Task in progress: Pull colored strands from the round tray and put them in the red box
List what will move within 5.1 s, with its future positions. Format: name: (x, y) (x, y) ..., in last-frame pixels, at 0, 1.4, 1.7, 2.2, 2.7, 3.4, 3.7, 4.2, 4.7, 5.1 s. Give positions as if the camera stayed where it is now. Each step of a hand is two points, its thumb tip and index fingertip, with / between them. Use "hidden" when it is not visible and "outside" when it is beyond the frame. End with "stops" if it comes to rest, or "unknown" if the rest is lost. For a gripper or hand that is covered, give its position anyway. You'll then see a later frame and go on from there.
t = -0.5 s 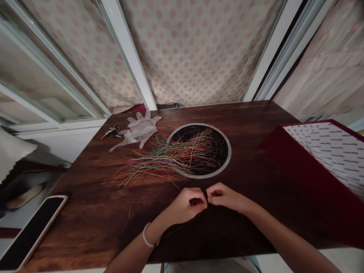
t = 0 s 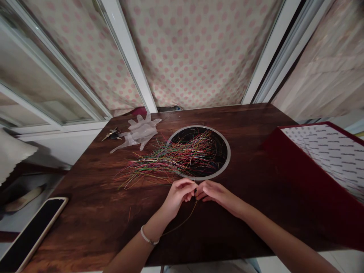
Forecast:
olive-yellow strand: (191, 215) (209, 204) (208, 199) (207, 200) (198, 201) (226, 196) (291, 175) hidden hidden hidden
left hand: (197, 185)/(198, 188) (193, 179)/(193, 180) (185, 172)/(183, 173) (185, 176)/(182, 176) (178, 173)/(176, 174) (188, 179)/(190, 180) (186, 178)/(187, 179) (187, 178)/(188, 181) (189, 179)/(192, 184) (201, 208)/(206, 206)
right hand: (203, 187)/(199, 192) (200, 196)/(197, 206) (201, 193)/(197, 198) (200, 199)/(197, 204) (204, 202)/(198, 210) (253, 204)/(250, 214) (313, 195)/(303, 193) unknown

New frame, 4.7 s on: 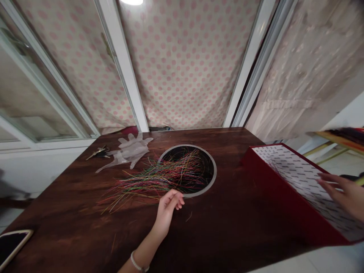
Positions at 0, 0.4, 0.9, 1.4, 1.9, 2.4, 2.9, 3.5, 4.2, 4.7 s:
yellow strand: hidden hidden hidden (199, 164) (175, 197) (165, 196) (163, 196) (155, 204) (147, 221) (147, 229)
left hand: (182, 193)/(184, 198) (193, 223)/(197, 221) (191, 228)/(198, 224) (193, 225)/(199, 223) (187, 202)/(189, 211) (174, 193)/(181, 211) (168, 192)/(175, 207) (177, 195)/(182, 213) (185, 195)/(182, 214) (191, 199)/(186, 211)

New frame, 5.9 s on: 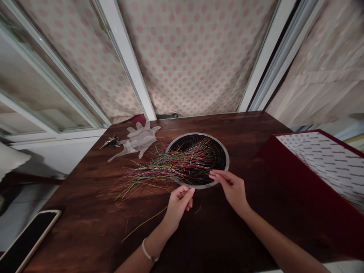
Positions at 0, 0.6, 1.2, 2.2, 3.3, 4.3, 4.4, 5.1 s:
yellow strand: (156, 215) (158, 217) (157, 214) (156, 218) (176, 239) (170, 187) (171, 185) (168, 195)
red strand: (183, 174) (162, 201) (164, 193) (162, 194) (160, 195) hidden hidden hidden
left hand: (195, 188)/(190, 198) (199, 192)/(194, 202) (202, 196)/(196, 206) (198, 191)/(198, 199) (198, 200)/(202, 199) (199, 196)/(200, 203) (199, 198)/(200, 205) (199, 197)/(202, 197)
right hand: (217, 175)/(212, 172) (201, 199)/(201, 196) (198, 202)/(203, 204) (202, 194)/(200, 198) (202, 194)/(203, 199) (208, 196)/(202, 200) (208, 196)/(202, 199) (208, 197)/(203, 197)

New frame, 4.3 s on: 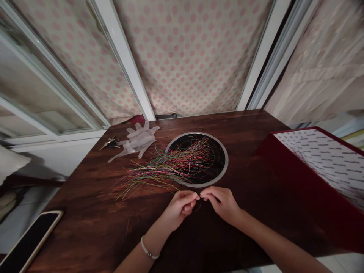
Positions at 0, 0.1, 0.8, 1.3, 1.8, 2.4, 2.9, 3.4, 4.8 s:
yellow strand: (169, 186) (171, 184) (167, 193) (163, 191) (163, 187) (163, 187) (163, 186) (163, 185) (166, 189)
red strand: hidden hidden hidden (156, 210) (155, 207) (154, 205) (154, 204) (155, 197) (162, 194)
left hand: (198, 194)/(199, 201) (198, 196)/(199, 203) (198, 194)/(201, 195) (199, 193)/(199, 193) (197, 191)/(196, 199) (197, 190)/(196, 199) (195, 189)/(196, 199) (193, 187)/(194, 198) (182, 182)/(185, 196)
right hand: (207, 194)/(201, 198) (207, 194)/(201, 197) (207, 194)/(202, 195) (203, 193)/(200, 198) (204, 195)/(198, 194) (204, 195)/(199, 194) (206, 194)/(199, 196) (204, 194)/(198, 191) (213, 186)/(206, 190)

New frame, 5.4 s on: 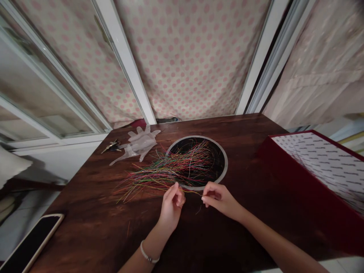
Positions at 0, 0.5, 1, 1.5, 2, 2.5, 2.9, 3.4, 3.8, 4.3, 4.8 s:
yellow strand: (170, 188) (170, 191) (193, 230) (196, 215) (196, 208) (200, 202) (222, 182) hidden hidden hidden hidden
red strand: (166, 194) (166, 196) (218, 231) (198, 215) (197, 208) (201, 202) (224, 182) hidden hidden hidden hidden
left hand: (180, 183)/(179, 196) (190, 189)/(193, 201) (193, 194)/(199, 194) (202, 205)/(209, 217) (201, 204)/(198, 217) (201, 202)/(198, 215) (205, 206)/(208, 225) (202, 201)/(207, 218) (204, 201)/(207, 219) (210, 211)/(203, 226) (190, 191)/(193, 194)
right hand: (202, 199)/(205, 199) (202, 199)/(202, 197) (218, 181)/(215, 184) (216, 180)/(215, 182) (222, 174)/(218, 174) (201, 199)/(195, 197) (224, 180)/(221, 182) unknown

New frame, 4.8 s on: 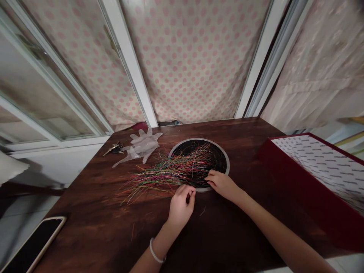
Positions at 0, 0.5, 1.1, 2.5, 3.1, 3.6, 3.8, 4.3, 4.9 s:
red-orange strand: hidden (182, 182) (202, 175) (160, 224) hidden hidden hidden hidden hidden
left hand: (195, 192)/(197, 194) (186, 187)/(189, 185) (182, 189)/(189, 181) (196, 197)/(203, 183) (198, 199)/(203, 183) (198, 199)/(203, 184) (197, 199)/(203, 185) (198, 201)/(204, 185) (202, 198)/(204, 187)
right hand: (210, 180)/(205, 183) (209, 178)/(207, 181) (232, 161)/(231, 161) (205, 186)/(202, 189) (205, 186)/(203, 190) (204, 188)/(203, 192) (204, 188)/(204, 193) (204, 189)/(205, 194) (203, 192)/(205, 197)

